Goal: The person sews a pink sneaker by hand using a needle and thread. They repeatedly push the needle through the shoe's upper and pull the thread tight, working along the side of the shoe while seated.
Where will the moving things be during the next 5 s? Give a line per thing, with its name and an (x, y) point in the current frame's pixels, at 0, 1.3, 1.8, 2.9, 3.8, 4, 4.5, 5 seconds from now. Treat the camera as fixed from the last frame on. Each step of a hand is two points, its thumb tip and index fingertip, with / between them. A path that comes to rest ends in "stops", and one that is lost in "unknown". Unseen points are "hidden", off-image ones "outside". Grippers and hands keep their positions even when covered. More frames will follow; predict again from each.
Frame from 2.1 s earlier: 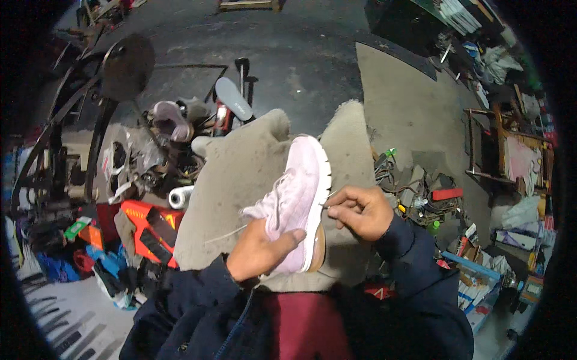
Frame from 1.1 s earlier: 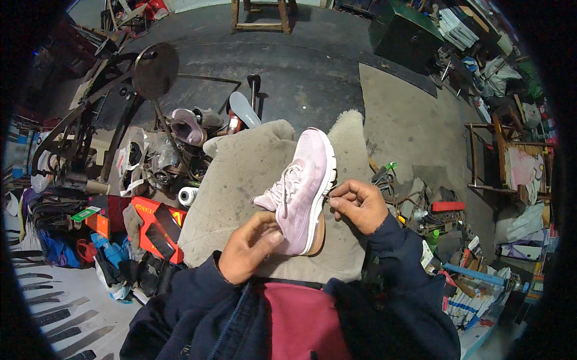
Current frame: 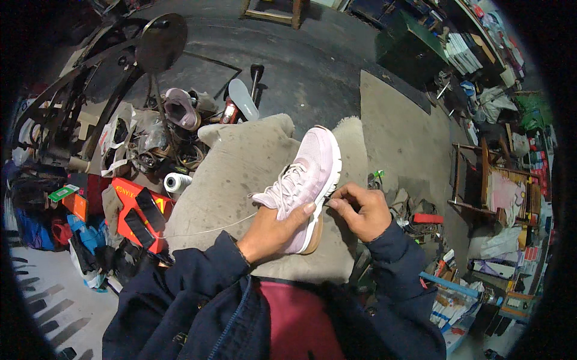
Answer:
pink sneaker with white sole: (307, 187) (301, 185) (299, 183) (298, 184) (293, 188) (295, 188) (308, 182) (304, 186)
metal sewing awl: (333, 202) (353, 209) (372, 214) (354, 243) (333, 202) (341, 205) (337, 211) (329, 190)
white sewing thread: (216, 229) (335, 195) (347, 198) (331, 213) (205, 190) (329, 195) (326, 186) (307, 175)
left hand: (310, 207)/(311, 186) (306, 193)/(305, 174) (303, 193)/(300, 174) (292, 180)/(294, 177) (175, 187)/(177, 200) (255, 223)/(261, 240) (306, 190)/(308, 185) (304, 172)/(301, 170)
right hand: (335, 203)/(339, 198) (349, 216)/(352, 206) (380, 203)/(373, 217) (365, 232)/(350, 250) (305, 214)/(331, 202) (320, 209)/(337, 204) (339, 219)/(337, 210) (332, 195)/(338, 189)

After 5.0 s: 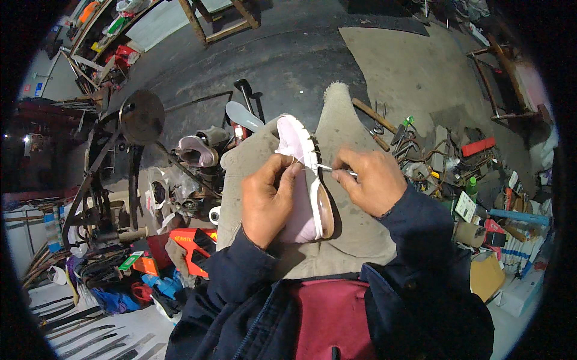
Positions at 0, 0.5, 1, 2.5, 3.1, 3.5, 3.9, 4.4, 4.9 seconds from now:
metal sewing awl: (335, 171) (465, 166) (364, 173) (433, 146) (335, 148) (347, 148) (372, 138) (346, 149) (347, 168)
white sewing thread: (311, 165) (345, 160) (333, 171) (342, 146) (314, 162) (305, 149) (327, 142) (318, 156) (315, 161)
left hand: (294, 167)/(293, 166) (297, 161)/(294, 160) (299, 160)/(296, 159) (299, 161)/(297, 157) (299, 176)/(305, 163) (296, 155)/(294, 151) (297, 154)/(293, 148) (300, 163)/(301, 155) (296, 153)/(294, 148)
right hand: (339, 174)/(345, 166) (485, 146)/(471, 128) (345, 178)/(354, 181) (408, 139)/(402, 137) (316, 153)/(320, 142) (323, 165)/(317, 144) (350, 147)/(346, 132) (328, 161)/(327, 145) (330, 172)/(323, 160)

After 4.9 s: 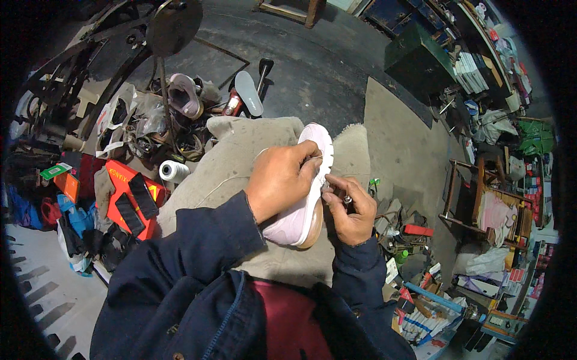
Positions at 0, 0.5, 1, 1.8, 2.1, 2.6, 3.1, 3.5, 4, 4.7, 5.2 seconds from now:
pink sneaker with white sole: (307, 191) (309, 189) (310, 190) (306, 193) (305, 188) (304, 190) (299, 196) (300, 189) (297, 187) (292, 186) (290, 189)
metal sewing awl: (347, 198) (366, 186) (367, 207) (389, 225) (342, 206) (348, 213) (342, 224) (340, 222) (329, 226) (326, 201) (320, 210)
white sewing thread: (325, 177) (336, 174) (343, 184) (337, 184) (342, 182) (335, 184) (317, 200) (322, 205) (239, 201) (331, 199) (260, 212)
left hand: (316, 162)/(314, 156) (317, 163)/(313, 155) (317, 161)/(314, 155) (318, 162)/(316, 157) (314, 159)/(311, 156) (316, 156)/(313, 151) (312, 166)/(309, 157) (284, 166)/(295, 161) (176, 196)/(185, 189) (209, 190)/(221, 208) (223, 188)/(222, 207)
right hand: (330, 193)/(331, 180) (350, 178)/(348, 179) (381, 191)/(368, 194) (380, 227)/(385, 213) (336, 206)/(335, 205) (375, 186)/(358, 198) (333, 212)/(324, 223) (330, 212)/(318, 226) (312, 217)/(310, 228) (305, 208)/(327, 193) (297, 209)/(322, 212)

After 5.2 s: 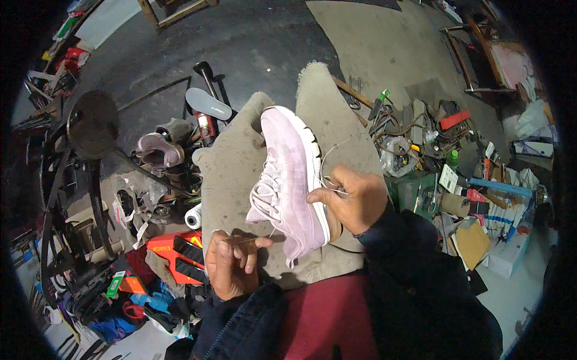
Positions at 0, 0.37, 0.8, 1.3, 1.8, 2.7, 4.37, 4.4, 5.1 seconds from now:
metal sewing awl: (334, 185) (329, 186) (327, 185) (330, 182) (340, 175) (410, 160) (337, 182) stops
white sewing thread: (270, 233) (276, 245) (219, 238) (241, 233) (320, 138) (338, 163) (230, 248) stops
left hand: (220, 241)/(233, 253) (222, 253)/(236, 267) (179, 268)/(199, 270) (205, 282)/(183, 264) (313, 223)/(295, 191) (287, 203)/(283, 178) (314, 218)/(305, 191) (313, 218)/(305, 190) (308, 214)/(307, 185)
right hand: (310, 198)/(337, 186) (308, 194)/(334, 189) (309, 193)/(329, 184) (322, 183)/(328, 181) (331, 178)/(332, 177) (406, 161)/(405, 148) (344, 185)/(326, 182) (343, 186)/(325, 182) (340, 188)/(327, 183)

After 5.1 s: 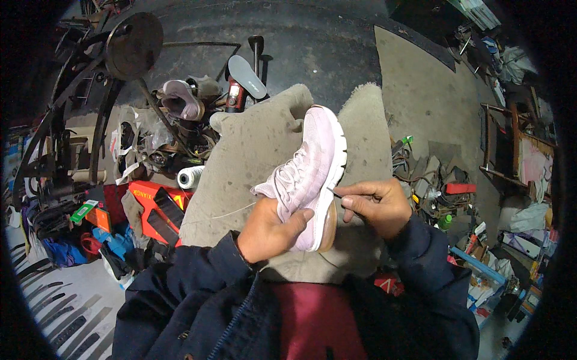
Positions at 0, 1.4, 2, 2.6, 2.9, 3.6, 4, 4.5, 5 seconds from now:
pink sneaker with white sole: (309, 178) (320, 176) (315, 181) (314, 175) (319, 175) (323, 168) (325, 172) (336, 158) (322, 159)
metal sewing awl: (344, 197) (350, 193) (346, 192) (343, 192) (347, 188) (355, 187) (352, 187) (367, 177) (386, 198)
white sewing thread: (233, 211) (233, 211) (252, 211) (269, 209) (238, 216) (247, 205) (243, 212) (249, 202) (366, 173)
left hand: (311, 215)/(320, 187) (320, 210)/(326, 173) (298, 233)/(294, 226) (259, 221)/(264, 226) (314, 220)/(317, 193) (335, 202)/(329, 170) (326, 210)/(326, 178) (335, 203)/(337, 169) (327, 196)/(321, 166)
right hand: (347, 203)/(336, 194) (348, 194)/(344, 189) (348, 199)/(340, 190) (342, 198)/(335, 187) (344, 192)/(341, 185) (349, 184)/(350, 185) (346, 190)/(354, 182) (341, 184)/(367, 180) (386, 208)/(383, 183)

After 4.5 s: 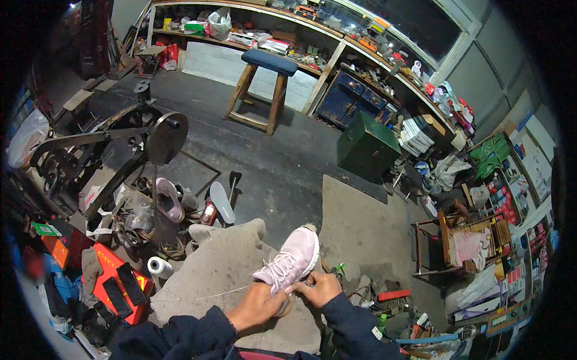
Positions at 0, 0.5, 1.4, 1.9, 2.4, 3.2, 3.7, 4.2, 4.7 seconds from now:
pink sneaker with white sole: (290, 264) (280, 266) (276, 269) (272, 270) (281, 265) (280, 259) (278, 269) stops
metal sewing awl: (308, 282) (323, 294) (303, 286) (304, 283) (308, 283) (298, 289) (300, 295) (296, 278) (371, 301)
white sewing thread: (216, 294) (308, 279) (295, 279) (212, 265) (302, 282) (296, 274) (297, 273) (285, 270) (306, 270)
left hand: (289, 290)/(290, 271) (283, 288)/(278, 272) (266, 294)/(254, 291) (181, 259)/(175, 269) (302, 301)/(293, 293) (281, 285)/(288, 279) (278, 265)/(276, 261) stops
right hand: (290, 285)/(308, 286) (323, 298)/(320, 285) (282, 294)/(299, 291) (281, 293)/(301, 284) (300, 281)/(300, 281) (297, 292)/(295, 288) (302, 297)/(301, 294) (299, 281)/(301, 276) (388, 281)/(383, 274)

